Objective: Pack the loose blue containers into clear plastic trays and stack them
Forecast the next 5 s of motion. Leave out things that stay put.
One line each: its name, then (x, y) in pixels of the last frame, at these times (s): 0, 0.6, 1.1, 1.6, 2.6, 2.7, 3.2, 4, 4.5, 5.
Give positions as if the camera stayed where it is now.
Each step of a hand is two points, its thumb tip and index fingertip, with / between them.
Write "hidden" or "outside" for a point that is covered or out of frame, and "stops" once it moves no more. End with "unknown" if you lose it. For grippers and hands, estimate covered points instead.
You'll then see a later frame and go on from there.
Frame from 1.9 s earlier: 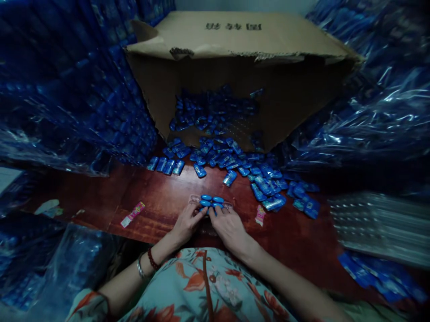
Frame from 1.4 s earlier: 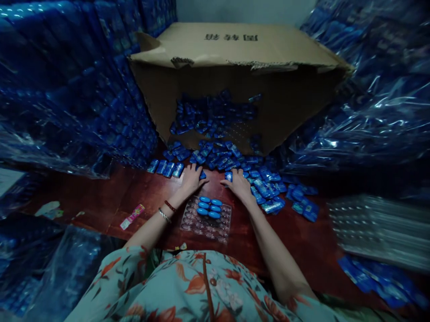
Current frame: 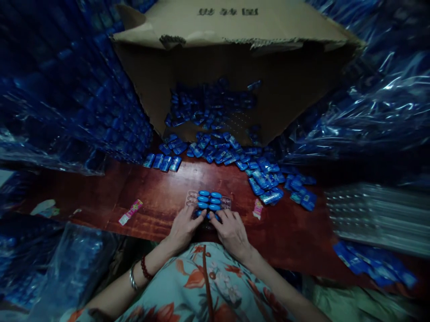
small blue container: (201, 213) (199, 200) stops
small blue container: (214, 215) (210, 203) stops
small blue container: (175, 164) (174, 164) (177, 170) (186, 217) (195, 212) (196, 207) stops
small blue container: (271, 197) (263, 196) (242, 217) (211, 220) (207, 215) (208, 210) stops
small blue container: hidden hidden hidden (165, 165) (165, 165) (165, 165) (177, 174) (190, 212) (188, 209) (197, 218)
small blue container: hidden hidden hidden hidden hidden hidden (237, 202) (214, 219) (220, 223) (222, 223)
small blue container: hidden hidden hidden hidden hidden hidden (238, 197) (239, 206) stops
left hand: (199, 218)/(208, 210) (174, 170)/(174, 162) (182, 173)/(177, 168) (185, 217)/(184, 213) (195, 214)/(199, 203) (184, 197)/(186, 186) (176, 177)/(175, 171) (192, 216)/(192, 213) (189, 210)/(184, 201) (191, 221)/(202, 215)
right hand: (215, 220)/(208, 213) (259, 192)/(268, 184) (241, 207)/(239, 203) (227, 229)/(215, 221) (227, 214)/(219, 203) (244, 196)/(243, 185) (243, 205)/(241, 193) (222, 225)/(213, 218) (228, 230)/(225, 224) (231, 224)/(232, 220)

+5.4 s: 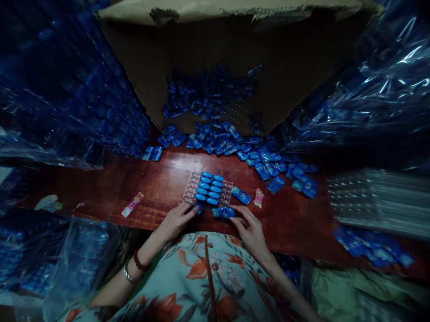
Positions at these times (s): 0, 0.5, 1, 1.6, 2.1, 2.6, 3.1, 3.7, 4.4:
small blue container: (197, 208) (198, 208) (198, 202) (195, 200) stops
small blue container: (224, 212) (212, 208) (210, 203) stops
small blue container: (241, 196) (241, 196) (241, 196) (240, 196) (240, 196) (246, 181) (229, 176) (227, 177) (225, 176)
small blue container: (157, 154) (157, 154) (157, 154) (157, 154) (161, 154) (176, 169) (179, 173) (186, 168) (191, 173)
left hand: (191, 214)/(202, 209) (195, 215)/(204, 209) (195, 208)/(202, 198) (188, 185)/(187, 170) (166, 156)/(165, 150) (175, 168)/(170, 161) (177, 170)/(178, 165) (185, 172)/(186, 166) (188, 176)/(193, 174)
right hand: (232, 217)/(228, 207) (217, 216)/(205, 208) (227, 210)/(218, 201) (232, 206)/(230, 189) (241, 202)/(244, 190) (248, 186)/(247, 181) (236, 178)/(229, 176) (229, 179)/(228, 176) (232, 176)/(223, 173)

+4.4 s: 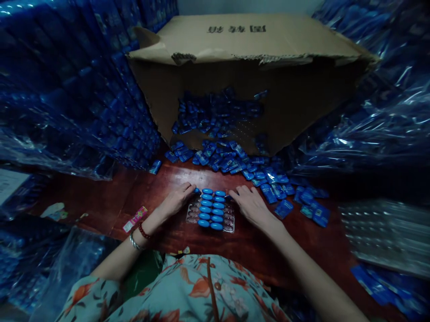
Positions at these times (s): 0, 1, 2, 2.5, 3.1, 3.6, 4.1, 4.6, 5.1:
small blue container: hidden (196, 167) (177, 202) (184, 206) (195, 199) stops
small blue container: hidden hidden (246, 207) (244, 213) (230, 203) stops
small blue container: hidden hidden (189, 168) (189, 168) (189, 168) (189, 168) (193, 167) (169, 212) (191, 205)
small blue container: hidden hidden (241, 223) (241, 223) hidden hidden (241, 221) (245, 215) (234, 206)
left hand: (193, 194)/(197, 191) (198, 171)/(198, 157) (181, 208)/(178, 195) (178, 210)/(181, 201) (192, 203)/(200, 200) (194, 206)/(203, 200) (193, 170)/(192, 164) (168, 211)/(167, 207) (185, 208)/(193, 202)
right hand: (237, 197)/(229, 193) (228, 177)/(225, 172) (245, 206)/(241, 196) (250, 215)/(250, 204) (238, 212)/(222, 203) (235, 211)/(228, 197) (248, 224)/(246, 215) (249, 221)/(247, 210) (240, 213)/(234, 205)

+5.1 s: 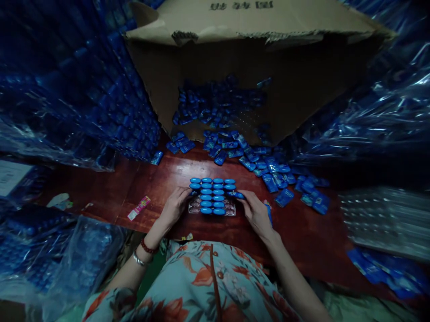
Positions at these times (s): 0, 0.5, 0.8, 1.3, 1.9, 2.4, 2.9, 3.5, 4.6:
small blue container: (157, 157) (157, 157) (157, 157) (157, 157) (171, 169) (183, 199) (192, 201) stops
small blue container: (267, 210) (267, 210) (267, 210) (265, 214) (258, 215) (231, 206) stops
left hand: (187, 196)/(195, 191) (198, 202)/(200, 200) (178, 186)/(181, 175) (177, 176)/(174, 167) (173, 172)/(171, 167) (181, 199)/(177, 197) (190, 206)/(198, 202) (176, 185)/(179, 175) (180, 209)/(178, 205)
right hand: (242, 200)/(235, 193) (237, 202)/(225, 194) (238, 204)/(233, 193) (270, 210)/(272, 206) (254, 214)/(255, 207) (240, 212)/(230, 205) (240, 210)/(227, 207) (231, 205)/(227, 195) (253, 209)/(250, 203)

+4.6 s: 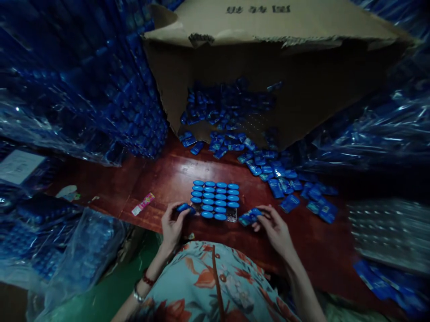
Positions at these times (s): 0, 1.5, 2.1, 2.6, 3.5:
small blue container: (185, 208) (196, 204) stops
small blue container: (250, 216) (234, 213) stops
small blue container: hidden (195, 148) (175, 192) (182, 214) (194, 212)
small blue container: hidden (221, 149) (262, 209) (253, 224) (234, 223)
left hand: (185, 208)/(183, 204) (198, 158)/(198, 147) (177, 192)/(175, 185) (181, 217)/(180, 211) (189, 219)/(198, 214)
right hand: (258, 213)/(255, 207) (230, 157)/(217, 151) (266, 211)/(267, 206) (258, 230)/(261, 223) (248, 233)/(234, 221)

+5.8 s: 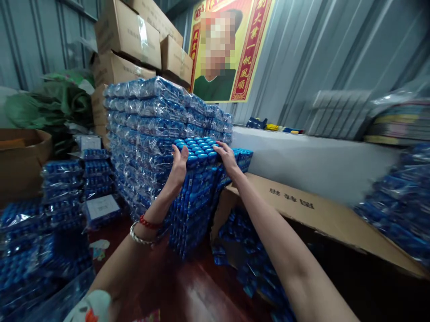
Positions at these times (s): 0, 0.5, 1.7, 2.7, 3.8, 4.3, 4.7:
right hand: (215, 146)/(214, 143) (218, 149)/(216, 147) outside outside outside outside outside

